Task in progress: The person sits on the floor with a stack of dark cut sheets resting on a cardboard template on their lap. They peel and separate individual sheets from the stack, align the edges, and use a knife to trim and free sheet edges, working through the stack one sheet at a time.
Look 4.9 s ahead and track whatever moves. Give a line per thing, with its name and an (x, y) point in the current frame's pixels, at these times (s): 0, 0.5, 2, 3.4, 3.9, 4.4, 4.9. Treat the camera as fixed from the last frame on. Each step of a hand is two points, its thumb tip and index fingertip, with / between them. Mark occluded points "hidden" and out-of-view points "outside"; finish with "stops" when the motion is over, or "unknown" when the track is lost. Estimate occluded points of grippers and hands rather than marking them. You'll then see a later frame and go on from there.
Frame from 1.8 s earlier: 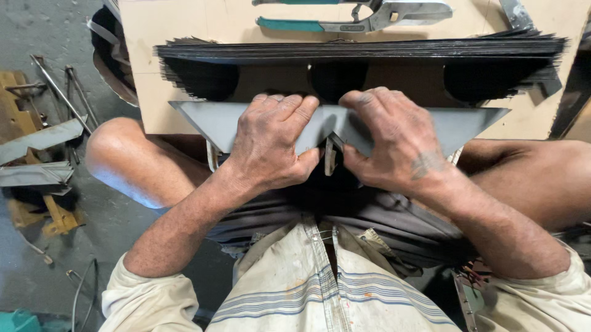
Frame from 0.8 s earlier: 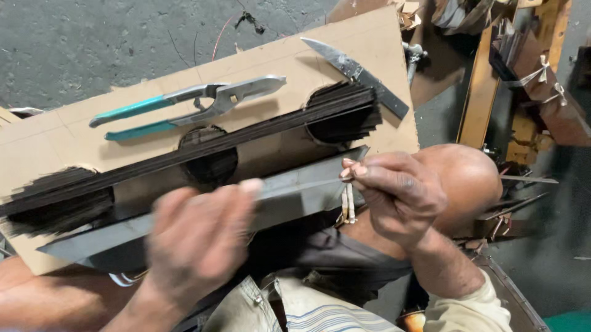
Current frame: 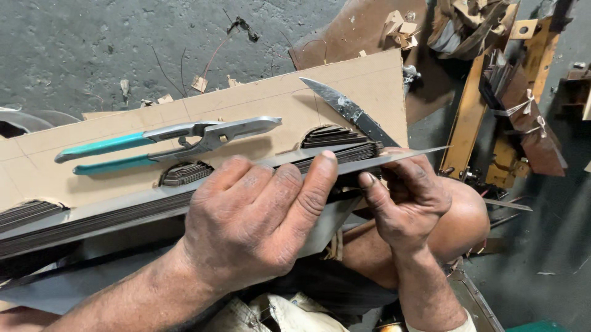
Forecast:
knife with dark handle: (353, 113) (353, 113) (353, 113) (353, 113) (353, 113) (353, 113) (366, 109)
notched gray metal sheet: (226, 198) (242, 196) (229, 196) (218, 201) (220, 200) (188, 211) (181, 216)
left hand: (299, 194)/(326, 149) (334, 197)/(352, 157) (107, 239)/(108, 230) (101, 223)/(100, 211) (111, 222)/(113, 201) (116, 217)/(112, 204) (109, 231)/(105, 213)
right hand: (365, 182)/(384, 162) (370, 181)/(380, 160) (397, 162)/(395, 150) (390, 181)/(388, 173) (384, 179)/(381, 170) (385, 184)/(389, 164) (392, 150)/(383, 113)

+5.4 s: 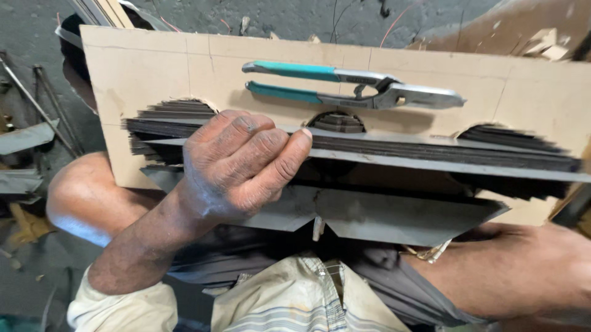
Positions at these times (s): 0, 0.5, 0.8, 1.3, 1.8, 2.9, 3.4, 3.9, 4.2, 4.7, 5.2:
knife with dark handle: hidden hidden hidden hidden hidden (488, 194) (452, 192) (496, 151) (527, 122) stops
notched gray metal sheet: (369, 159) (377, 156) (375, 155) (378, 156) (374, 155) (343, 152) (335, 150) hidden hidden hidden hidden
left hand: (292, 148)/(305, 136) (296, 140)/(312, 131) (299, 138)/(314, 131) (294, 149)/(306, 136) (298, 146)/(314, 126) (253, 162)/(265, 150) (242, 158)/(253, 145) (239, 158)/(257, 150) (253, 173)/(246, 159) (291, 234)/(293, 193) (290, 231)/(292, 195)
right hand: (483, 235)/(482, 203) (453, 207)/(448, 184) (457, 212)/(445, 187) (430, 221)/(413, 193) (417, 228)/(410, 194) (542, 188)/(546, 175) (482, 201)/(505, 169) outside (536, 181)/(550, 169) (329, 250)/(341, 224) (333, 238)/(342, 207)

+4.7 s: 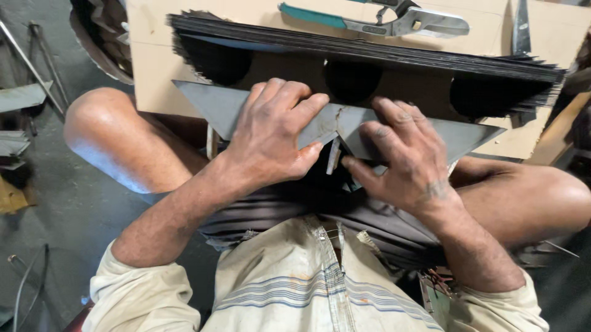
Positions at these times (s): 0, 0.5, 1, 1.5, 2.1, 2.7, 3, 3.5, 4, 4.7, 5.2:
notched gray metal sheet: (337, 120) (337, 119) (341, 119) (323, 117) (315, 100) (294, 33) (291, 31) (287, 35) (303, 46) (327, 71) (345, 75)
left hand: (315, 146)/(323, 97) (314, 144)/(320, 104) (322, 147)/(333, 87) (204, 109)/(162, 76) (167, 91)/(55, 31) (197, 69)/(112, 13) (191, 61)/(133, 13) (182, 69)/(135, 15) (127, 30)/(142, 14) (123, 27)/(142, 32) (168, 28)/(152, 24)
right hand: (350, 161)/(366, 126) (353, 152)/(366, 115) (353, 156)/(365, 115) (366, 144)/(380, 124) (276, 104)/(257, 72) (257, 37)/outside (247, 31)/outside (233, 31)/outside (304, 58)/(297, 7) (414, 91)/(428, 68) (429, 99)/(439, 77)

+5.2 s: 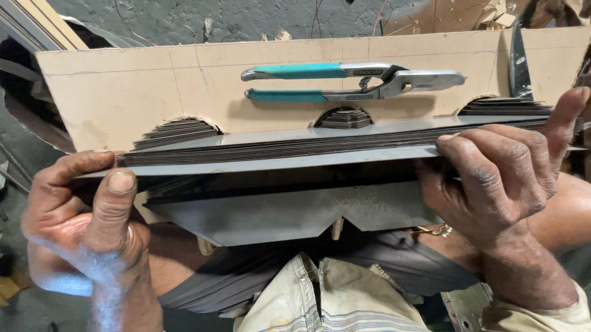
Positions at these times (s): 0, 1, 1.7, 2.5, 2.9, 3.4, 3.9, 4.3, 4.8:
notched gray metal sheet: (337, 160) (355, 151) (342, 139) hidden hidden hidden hidden hidden hidden
notched gray metal sheet: (341, 202) (341, 202) (341, 202) (336, 183) (336, 182) (337, 184) (339, 203) (331, 195) (347, 162)
left hand: (124, 177)/(103, 165) (174, 163)/(112, 122) (223, 163)/(215, 163) (331, 243)/(328, 196) (330, 240)/(325, 196) (324, 240)/(326, 195) (325, 241)/(333, 237) (385, 229)/(403, 204) (500, 163)/(565, 124)
right hand: (433, 162)/(441, 143) (455, 167)/(449, 141) (492, 140)/(485, 142) (370, 234)/(376, 208) (373, 232)/(379, 209) (368, 233)/(366, 206) (431, 231)/(453, 210) (524, 220)/(540, 211) (521, 165)/(560, 145)

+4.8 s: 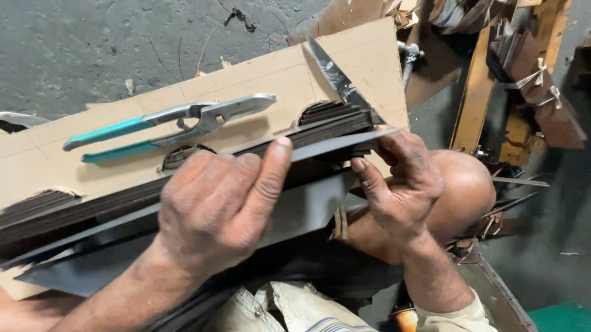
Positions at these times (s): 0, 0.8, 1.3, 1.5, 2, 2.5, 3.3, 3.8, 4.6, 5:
notched gray metal sheet: (199, 196) (245, 173) (244, 175) (240, 175) (237, 179) (192, 192) (218, 182) (192, 186) hidden hidden
left hand: (262, 180)/(282, 136) (315, 161)/(330, 122) (321, 158)/(334, 125) (321, 160)/(334, 125) (192, 186)/(208, 158) (103, 214)/(106, 202) (105, 199)/(106, 185) (105, 223)/(105, 214) (105, 218)/(111, 213) (159, 272)/(127, 261)
right hand: (359, 162)/(381, 136) (370, 154)/(380, 133) (367, 153)/(379, 133) (366, 155)/(382, 132) (409, 158)/(433, 151) unknown

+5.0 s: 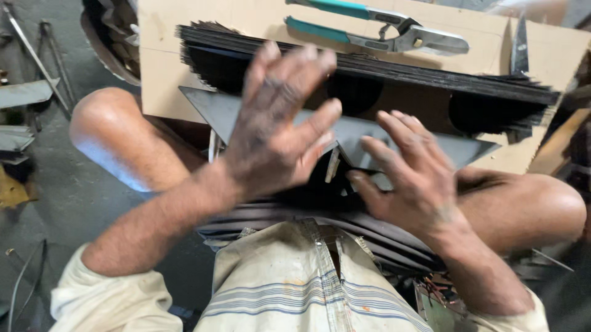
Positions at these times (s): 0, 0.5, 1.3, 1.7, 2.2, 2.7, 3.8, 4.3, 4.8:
notched gray metal sheet: (339, 129) (337, 130) (332, 125) (295, 117) (276, 41) (274, 36) (278, 53) (325, 61) (338, 71)
left hand: (324, 133)/(331, 103) (317, 147)/(323, 117) (214, 102)/(201, 84) (214, 111)/(206, 94) (208, 85)/(135, 26) (199, 74)/(142, 22) (116, 32)/(154, 29) (112, 28)/(137, 41) (170, 40)/(161, 36)
right hand: (367, 168)/(378, 138) (353, 166)/(360, 130) (390, 151)/(401, 131) (320, 144)/(311, 121) (262, 58)/(251, 31) (256, 53)/(239, 19) (298, 84)/(288, 32) (400, 93)/(410, 65) (416, 95)/(423, 73)

